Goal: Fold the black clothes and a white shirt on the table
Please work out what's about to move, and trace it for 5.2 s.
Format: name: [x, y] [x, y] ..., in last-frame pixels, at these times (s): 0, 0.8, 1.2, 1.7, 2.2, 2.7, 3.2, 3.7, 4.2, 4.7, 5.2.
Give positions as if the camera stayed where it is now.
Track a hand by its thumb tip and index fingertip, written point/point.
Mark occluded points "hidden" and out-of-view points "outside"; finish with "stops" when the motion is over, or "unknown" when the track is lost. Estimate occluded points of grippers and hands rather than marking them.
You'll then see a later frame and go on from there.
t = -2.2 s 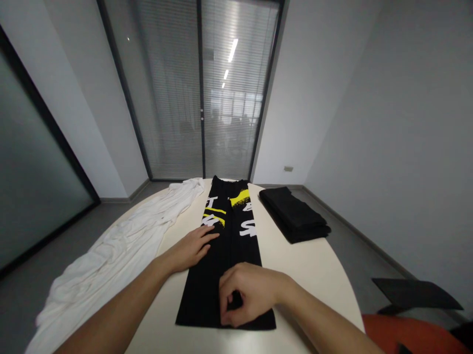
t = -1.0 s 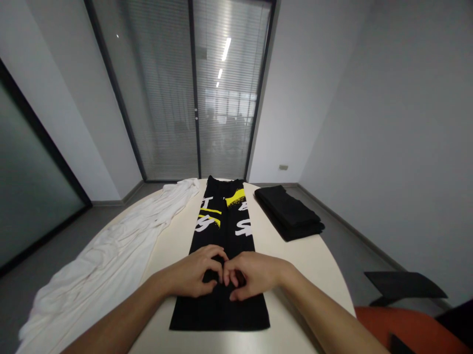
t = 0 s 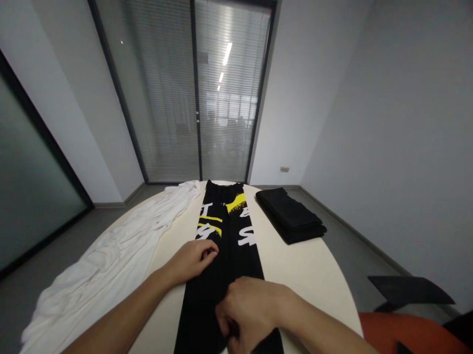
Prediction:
black pants with white and yellow print: [225, 254] [227, 263] [227, 265] [229, 260] [231, 255] [230, 253] [225, 251] [227, 253] [228, 256] stops
left hand: [215, 255]/[218, 255] [212, 243]/[215, 234] [209, 239]/[213, 226] [217, 266]/[237, 242] [218, 270]/[237, 246] [218, 270]/[236, 246] [222, 271]/[235, 248] [218, 270]/[236, 244] [217, 268]/[235, 244] [217, 265]/[234, 243] [214, 236]/[221, 232]
right hand: [234, 351]/[229, 337] [211, 302]/[204, 290] [225, 226]/[223, 225] [248, 197]/[246, 194] [245, 191]/[244, 193] [228, 190]/[228, 191] [208, 192]/[210, 196] [211, 199]/[211, 197] [214, 200]/[216, 198] [211, 201]/[211, 197] [229, 198]/[231, 194]

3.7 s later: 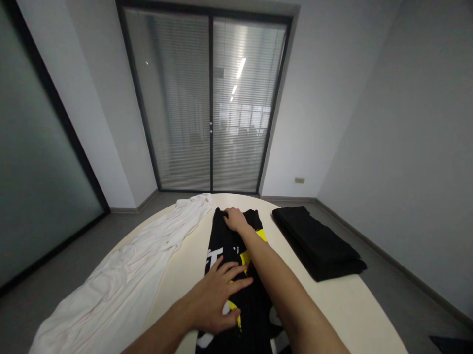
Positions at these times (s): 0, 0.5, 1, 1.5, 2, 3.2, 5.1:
black pants with white and yellow print: [242, 289] [245, 294] [245, 296] [244, 296] [245, 300] [245, 289] [247, 279]
left hand: [234, 319]/[255, 284] [233, 315]/[255, 284] [232, 311]/[253, 281] [229, 270]/[237, 263] [223, 274]/[232, 263] [215, 264]/[215, 255] [214, 279]/[226, 267]
right hand: [223, 217]/[224, 215] [228, 219]/[230, 216] [224, 220]/[224, 215] [244, 219]/[246, 214] [262, 239]/[266, 232] [266, 279]/[262, 271] [254, 276]/[249, 280]

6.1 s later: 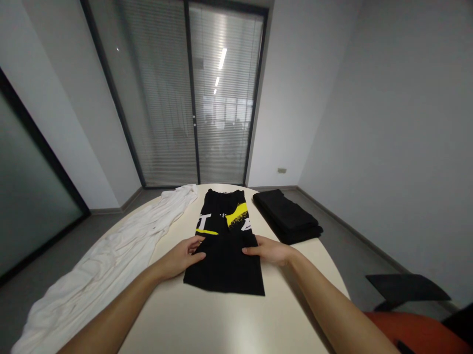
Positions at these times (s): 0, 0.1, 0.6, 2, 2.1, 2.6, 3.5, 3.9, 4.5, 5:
black pants with white and yellow print: [225, 242] [225, 243] [225, 246] [224, 238] [224, 238] [223, 238] [223, 278] [223, 278] [223, 279] [223, 269]
left hand: [207, 255]/[209, 241] [205, 258]/[209, 242] [206, 261]/[212, 246] [196, 239]/[195, 229] [196, 240]/[194, 233] [204, 279]/[206, 270] [205, 251]/[204, 245] [193, 269]/[192, 265] [196, 266]/[197, 251] [201, 242]/[202, 230]
right hand: [243, 253]/[237, 249] [244, 253]/[238, 249] [246, 254]/[239, 248] [248, 237]/[251, 229] [248, 240]/[252, 231] [242, 279]/[240, 275] [241, 261]/[242, 261] [249, 271]/[247, 260] [247, 264]/[246, 256] [242, 236]/[239, 228]

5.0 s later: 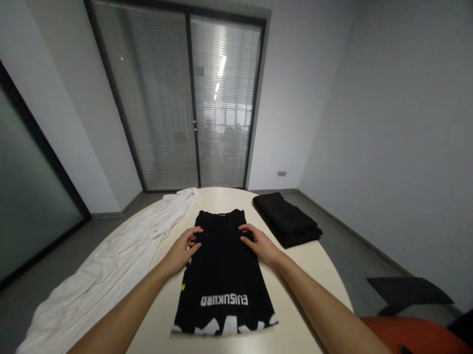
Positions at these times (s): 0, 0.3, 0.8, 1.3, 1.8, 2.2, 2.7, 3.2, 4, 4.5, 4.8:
black pants with white and yellow print: [223, 271] [225, 284] stops
left hand: [202, 245]/[202, 232] [201, 255]/[204, 239] [198, 230]/[196, 219] [205, 239]/[207, 224] [202, 248]/[200, 229] [200, 241]/[202, 238] [200, 260]/[206, 268] [205, 259]/[214, 268] [205, 243]/[206, 236] [202, 235]/[202, 231] [204, 243]/[199, 227]
right hand: [242, 238]/[239, 230] [244, 251]/[239, 242] [244, 227]/[242, 218] [244, 237]/[242, 230] [252, 254]/[239, 247] [251, 259]/[244, 257] [245, 254]/[235, 245] [226, 255]/[222, 253] [245, 252]/[237, 230] [244, 238]/[242, 241] [243, 239]/[251, 241]

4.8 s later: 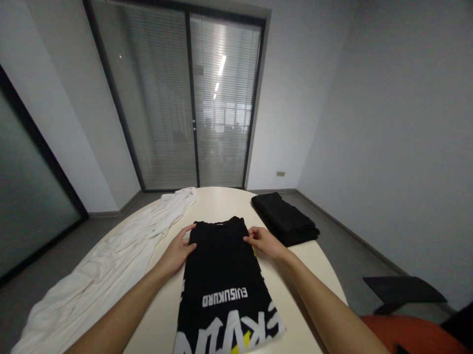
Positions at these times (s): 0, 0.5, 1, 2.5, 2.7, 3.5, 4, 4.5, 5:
black pants with white and yellow print: [224, 285] [223, 278] [222, 272] [221, 270] [221, 270] [221, 270] [221, 270] [221, 271] [222, 256]
left hand: [202, 243]/[198, 227] [200, 235]/[197, 221] [197, 231]/[193, 221] unknown
right hand: [241, 239]/[249, 241] [240, 225]/[243, 218] [241, 224]/[237, 219] [245, 232]/[242, 220] [244, 232]/[245, 224] [243, 233]/[245, 222] [244, 225]/[246, 217] [246, 227]/[249, 213] [251, 227]/[254, 205]

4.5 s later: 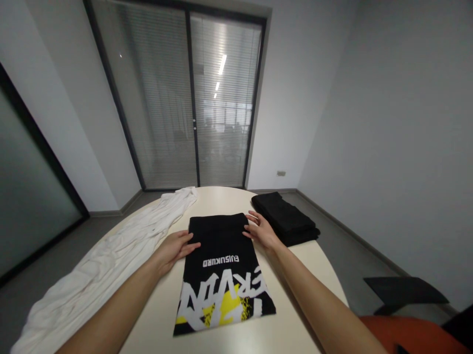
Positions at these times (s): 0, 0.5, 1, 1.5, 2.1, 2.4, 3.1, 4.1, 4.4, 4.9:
black pants with white and yellow print: [221, 270] [222, 256] [223, 269] [223, 269] [223, 265] [223, 271] [223, 269] [225, 258] stops
left hand: [194, 234]/[194, 233] [196, 238]/[197, 228] [197, 262]/[198, 254] [196, 259]/[185, 257] [193, 247]/[194, 240] [185, 273]/[194, 265] [190, 246]/[192, 244] [190, 236]/[196, 235] [203, 264]/[204, 259] [203, 277]/[197, 275]
right hand: [246, 227]/[249, 212] [251, 227]/[254, 205] [255, 261]/[241, 239] [259, 252]/[253, 252] [255, 236]/[252, 231] [262, 256]/[253, 249] [248, 241]/[241, 238] [256, 227]/[248, 224] [243, 254]/[238, 249] [245, 258]/[238, 258]

